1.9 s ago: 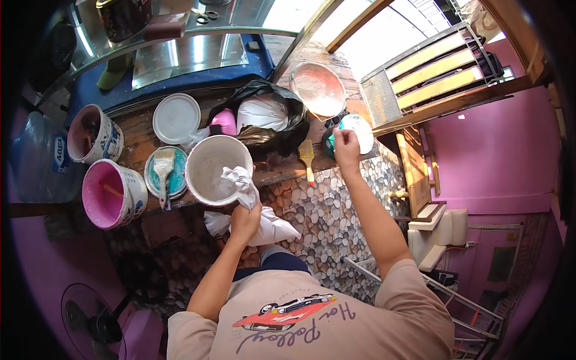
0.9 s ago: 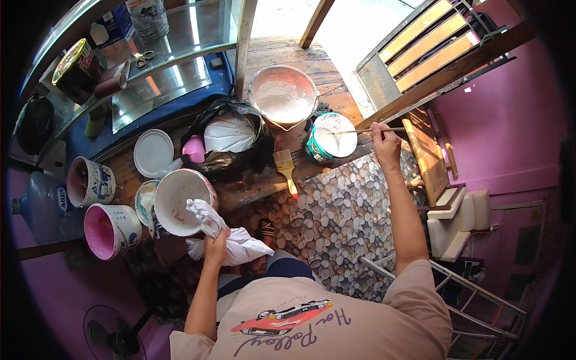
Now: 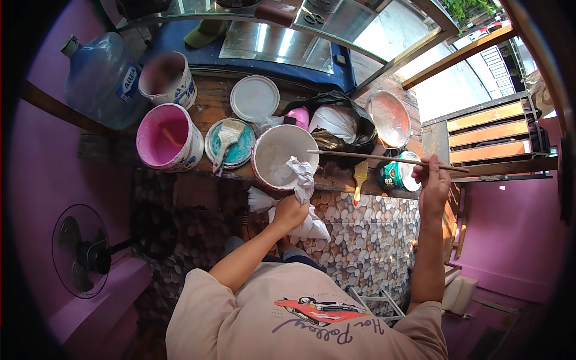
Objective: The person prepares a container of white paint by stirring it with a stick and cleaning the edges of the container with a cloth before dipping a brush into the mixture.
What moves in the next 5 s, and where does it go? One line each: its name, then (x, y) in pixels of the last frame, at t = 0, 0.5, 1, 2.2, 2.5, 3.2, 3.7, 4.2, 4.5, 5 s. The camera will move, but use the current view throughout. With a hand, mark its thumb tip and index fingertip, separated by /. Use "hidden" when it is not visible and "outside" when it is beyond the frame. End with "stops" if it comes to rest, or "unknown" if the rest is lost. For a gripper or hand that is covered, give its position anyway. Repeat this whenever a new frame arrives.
thin wooden stirring stick: (389, 158) (368, 140) (360, 138) (330, 154) (317, 157) (317, 167) (318, 175) (307, 178) (312, 178) (316, 179)
crumpled white cloth-like bag: (297, 207) (294, 207) (294, 205) (286, 213) (278, 215) (280, 221) (385, 217) (392, 109) (387, 117) (372, 116)
left hand: (308, 201)/(304, 199) (312, 202)/(310, 202) (313, 202)/(311, 201) (306, 213)/(302, 212) (298, 214)/(294, 215) (283, 218)/(282, 215) (268, 166)/(269, 160) (333, 81)/(325, 85) (356, 106)/(355, 97) (362, 127)/(353, 113)
right hand: (436, 157)/(422, 160) (397, 124)/(388, 132) (382, 127)/(376, 131) (340, 146)/(337, 152) (320, 155)/(321, 155) (318, 163)/(316, 165) (322, 177)/(319, 170) (307, 181)/(306, 177) (315, 182)/(313, 178) (317, 180)/(314, 177)

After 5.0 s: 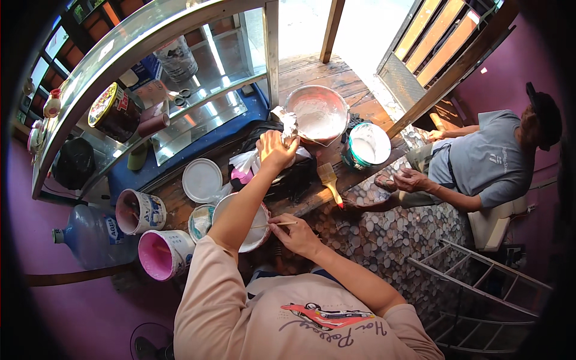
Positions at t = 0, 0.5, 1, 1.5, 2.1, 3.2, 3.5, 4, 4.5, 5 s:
thin wooden stirring stick: (273, 224) (276, 225) (270, 226) (261, 226) (264, 235) (271, 241) (268, 245) (275, 232) (267, 245) (279, 235)
crumpled white cloth-like bag: (272, 146) (266, 155) (254, 161) (261, 203) stops
left hand: (295, 140)/(280, 135) (291, 143)/(282, 131) (288, 147)/(280, 138) (212, 229)/(212, 226) (225, 227)/(222, 220) (232, 237)/(225, 224) stops
right hand: (273, 226)/(272, 223) (274, 227)/(272, 222) (272, 227)/(272, 222) (262, 227)/(263, 222) (268, 239)/(268, 235) (271, 241)/(269, 236) (269, 247)/(267, 243) (274, 234)/(271, 228) (270, 246)/(267, 241) (277, 239)/(275, 235)

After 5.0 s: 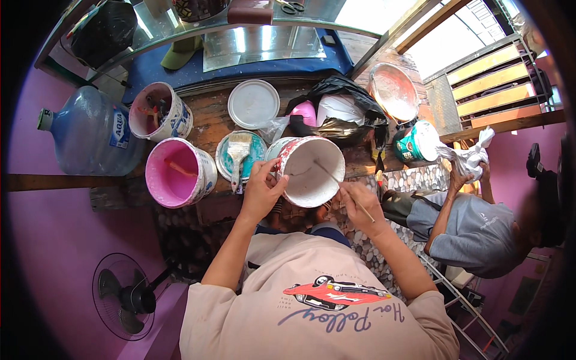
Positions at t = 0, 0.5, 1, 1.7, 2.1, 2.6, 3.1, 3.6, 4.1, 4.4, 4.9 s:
thin wooden stirring stick: (345, 190) (335, 190) (340, 196) (337, 194) (339, 183) (335, 193) (332, 196) (345, 187) (340, 198) (344, 189) (342, 186)

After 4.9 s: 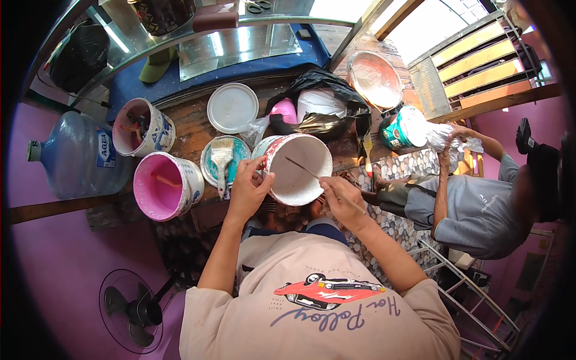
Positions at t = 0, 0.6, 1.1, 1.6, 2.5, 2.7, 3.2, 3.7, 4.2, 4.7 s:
thin wooden stirring stick: (326, 183) (328, 181) (324, 199) (334, 184) (331, 185) (322, 191) (323, 197) (328, 193) (321, 196) (332, 190)
right hand: (324, 189)/(322, 182) (326, 185)/(326, 178) (324, 202)/(322, 198) (332, 187)/(330, 182) (329, 187)/(328, 184) (321, 194)/(320, 190) (322, 195)/(320, 192) (323, 194)/(323, 190) (323, 197)/(321, 193) (329, 193)/(327, 188)

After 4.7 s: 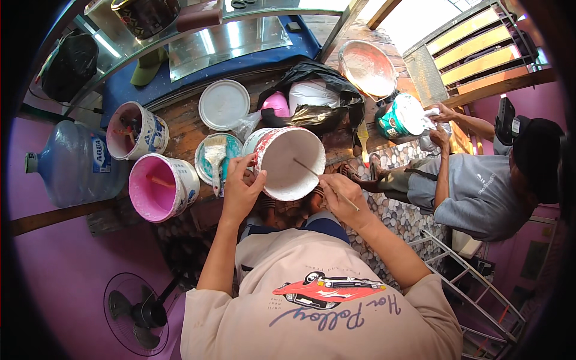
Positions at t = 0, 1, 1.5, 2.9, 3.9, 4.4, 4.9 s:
thin wooden stirring stick: (327, 183) (317, 185) (325, 177) (321, 186) (322, 189) (326, 176) (315, 182)
right hand: (323, 186)/(322, 181) (317, 189)/(315, 183) (322, 180)/(320, 175) (320, 187)/(318, 182) (318, 188)/(318, 184) (324, 177)/(323, 173) (312, 183)/(312, 180)

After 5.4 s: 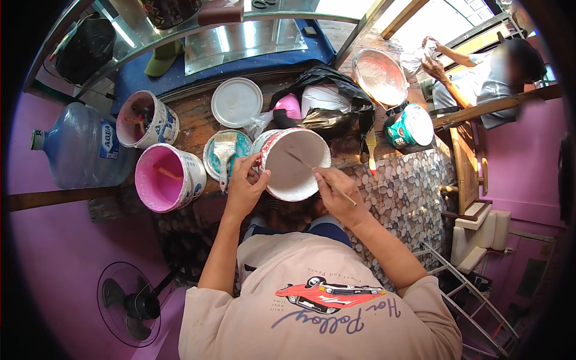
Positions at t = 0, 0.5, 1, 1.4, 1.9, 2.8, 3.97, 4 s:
thin wooden stirring stick: (321, 175) (315, 185) (325, 172) (322, 168) (323, 174) (333, 178) (323, 188) (325, 184)
left hand: (269, 172)/(262, 155) (265, 172)/(259, 156) (260, 176)/(252, 160) (262, 176)/(253, 163) (268, 180)/(260, 169) (276, 180)/(268, 161) (279, 176)/(269, 156) (279, 176)/(269, 156)

